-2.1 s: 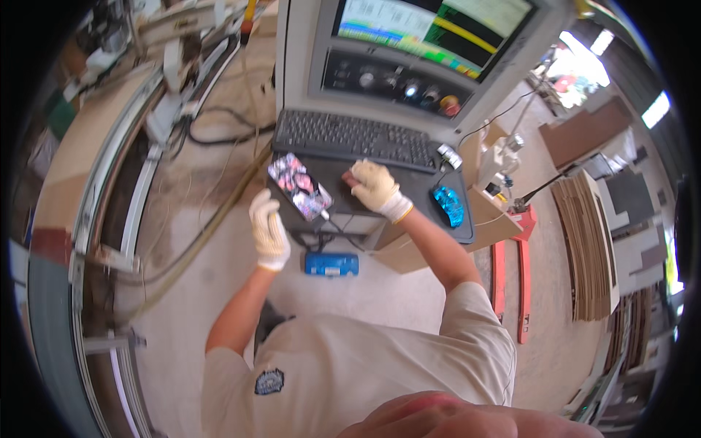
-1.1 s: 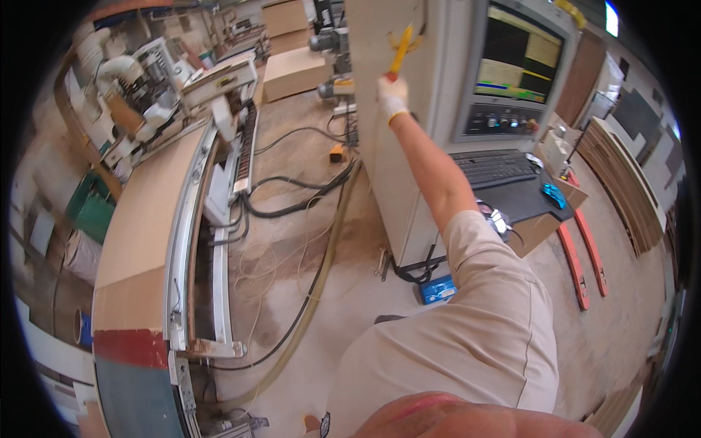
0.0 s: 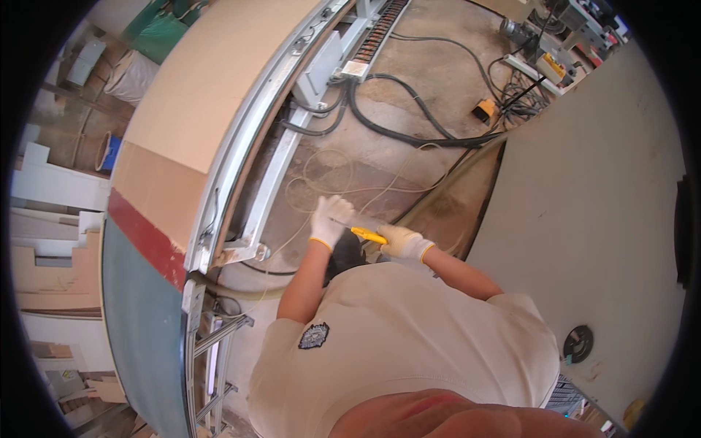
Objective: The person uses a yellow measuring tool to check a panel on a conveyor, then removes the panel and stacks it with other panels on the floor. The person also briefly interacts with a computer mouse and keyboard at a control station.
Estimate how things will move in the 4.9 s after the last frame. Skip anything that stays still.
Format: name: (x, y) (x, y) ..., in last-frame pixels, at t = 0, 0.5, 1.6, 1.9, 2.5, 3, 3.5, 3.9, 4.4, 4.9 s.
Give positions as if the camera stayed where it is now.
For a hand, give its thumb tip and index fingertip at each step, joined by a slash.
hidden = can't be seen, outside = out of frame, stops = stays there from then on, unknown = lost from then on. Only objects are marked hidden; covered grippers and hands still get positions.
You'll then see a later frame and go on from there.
yellow air blow gun: (370, 235) (437, 164) (465, 87) (493, 80) (473, 32) outside outside outside outside (450, 23)
left hand: (318, 198)/(335, 199) (333, 160)/(330, 162) (394, 60)/(392, 63) (395, 54)/(390, 59) (419, 5)/(418, 9) (389, 5)/(391, 9) outside outside stops
right hand: (382, 249)/(382, 240) (435, 180)/(440, 180) (463, 100)/(463, 106) (487, 90)/(486, 93) (471, 40)/(472, 43) (465, 1)/(466, 4) outside outside outside (454, 29)/(457, 32)

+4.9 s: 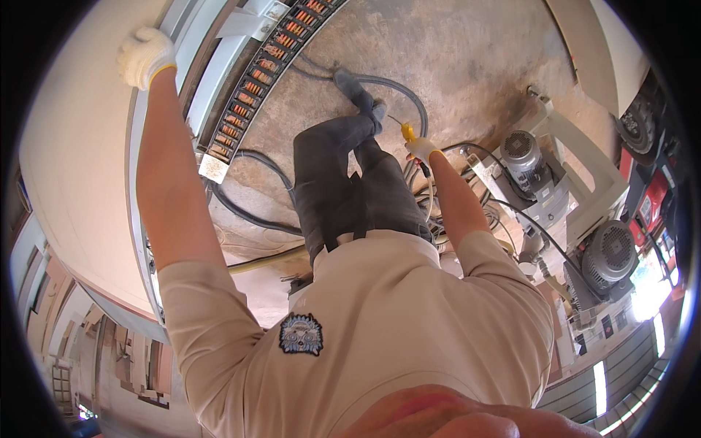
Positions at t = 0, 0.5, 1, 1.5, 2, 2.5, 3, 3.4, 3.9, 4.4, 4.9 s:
yellow air blow gun: (409, 134) (395, 157) (403, 151) (387, 138) (399, 153) (431, 157) (391, 158) (470, 107) (387, 171) (440, 103) (410, 169)
left hand: (143, 30)/(134, 38) (132, 36)/(124, 45) (129, 36)/(123, 47) (131, 34)/(123, 47) (138, 30)/(129, 39) (176, 51)/(165, 54) (220, 133)/(226, 133) (265, 167)/(259, 162) (257, 120)/(250, 120) (249, 178)/(249, 180) (282, 232)/(285, 232)
right hand: (406, 146)/(407, 150) (398, 166)/(399, 171) (409, 163)/(410, 164) (386, 149)/(387, 154) (397, 165)/(398, 171) (429, 174)/(427, 177) (410, 176)/(404, 173) (454, 134)/(448, 125) (403, 189)/(400, 174) (425, 130)/(420, 123) (410, 184)/(403, 179)

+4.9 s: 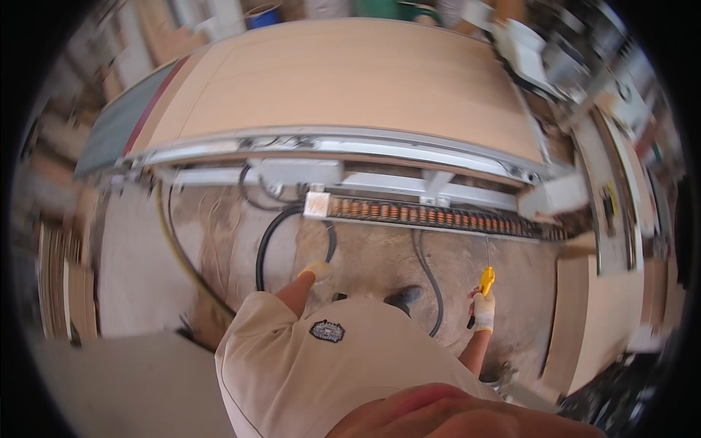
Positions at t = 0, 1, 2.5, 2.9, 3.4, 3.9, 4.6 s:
yellow air blow gun: (487, 281) (357, 147) (311, 206) (369, 205) (295, 233) (338, 256) (396, 338)
left hand: (329, 273)/(326, 277) (313, 375)/(316, 377) (272, 427)/(282, 434) (257, 396)/(262, 402) outside outside (293, 324)/(300, 320)
right hand: (478, 293)/(476, 289) (359, 158)/(362, 162) (315, 223)/(317, 223) (364, 223)/(366, 221) (304, 249)/(305, 248) (341, 272)/(340, 267) (408, 350)/(409, 344)

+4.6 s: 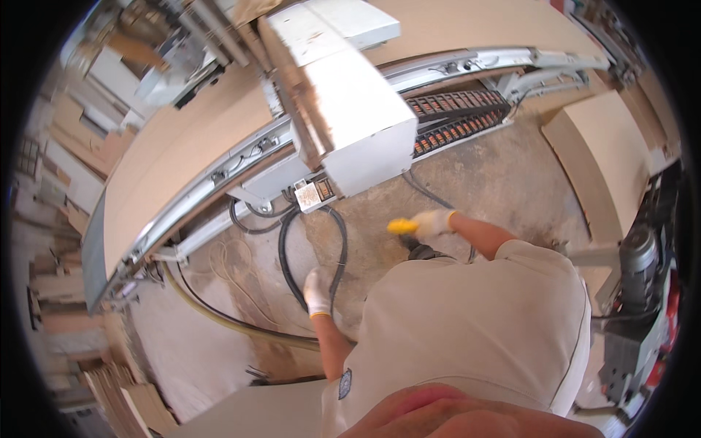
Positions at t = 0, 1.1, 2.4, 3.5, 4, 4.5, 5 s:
yellow air blow gun: (403, 227) (419, 102) (406, 94) (364, 96) (365, 99) (390, 99) (358, 115)
left hand: (314, 271)/(320, 267) (391, 116)/(380, 114) (340, 144)/(333, 137) (318, 165)/(312, 171) (325, 153)/(319, 148) (327, 154)/(319, 147) (315, 169)/(308, 170)
right hand: (419, 229)/(418, 227) (427, 109)/(425, 111) (408, 100)/(407, 101) (362, 99)/(362, 104) (368, 105)/(368, 108) (383, 106)/(384, 110) (354, 121)/(353, 123)

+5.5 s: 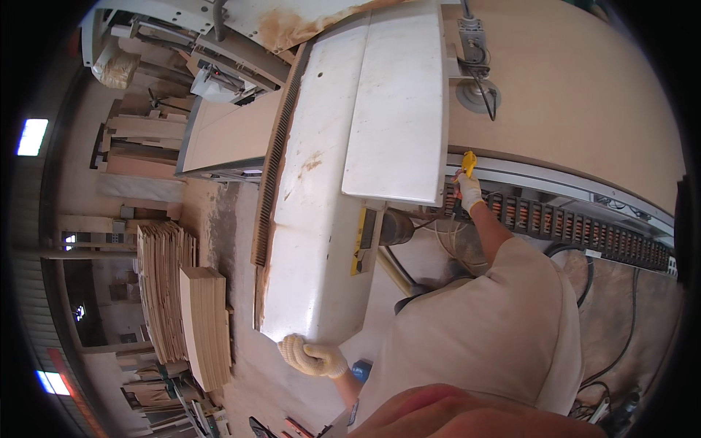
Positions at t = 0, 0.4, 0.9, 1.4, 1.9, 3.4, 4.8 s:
yellow air blow gun: (469, 165) (465, 178) (450, 173) (484, 206) (356, 267) (228, 209) (308, 300)
left hand: (304, 347)/(297, 338) (299, 345)/(294, 335) (309, 338)/(304, 336) (287, 338)/(289, 335) (297, 332)/(303, 333) (236, 240)/(241, 240) (297, 308)/(304, 304)
right hand: (460, 174)/(456, 173) (459, 188)/(457, 188) (445, 184)/(445, 185) (472, 214)/(470, 218) (356, 275)/(356, 278) (227, 219)/(229, 219) (282, 363)/(287, 361)

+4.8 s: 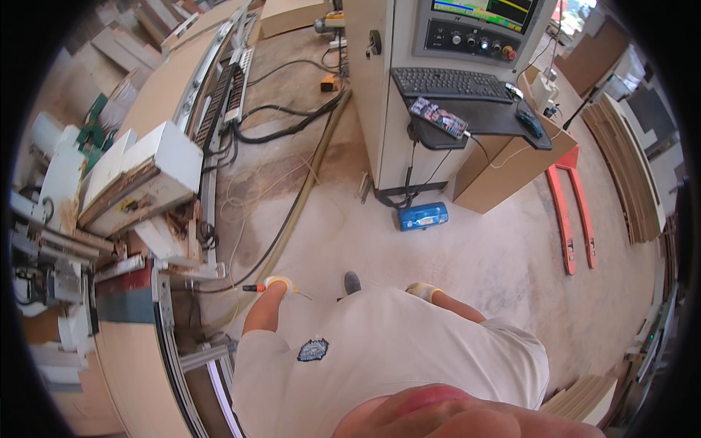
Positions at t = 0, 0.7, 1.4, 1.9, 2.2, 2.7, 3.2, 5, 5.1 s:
yellow air blow gun: (274, 285) (288, 11) outside stops
blue computer mouse: (529, 123) (529, 123) (529, 123) (529, 123) (529, 123) (529, 123) (525, 122) (539, 138) (539, 138)
left hand: (290, 295)/(286, 293) (308, 15)/(301, 8) (347, 32)/(327, 20) (334, 318)/(330, 325) (330, 261)/(326, 262) (391, 141)/(384, 135) (389, 142)/(381, 138) (395, 226)/(398, 223) (364, 288)/(359, 288)
right hand: (406, 294)/(406, 294) (431, 284)/(431, 285) (471, 264)/(469, 263) (457, 256)/(457, 255) (453, 239)/(452, 242) (541, 130)/(542, 121) (523, 131)/(522, 116) (420, 284)/(414, 286) (389, 283)/(382, 288)

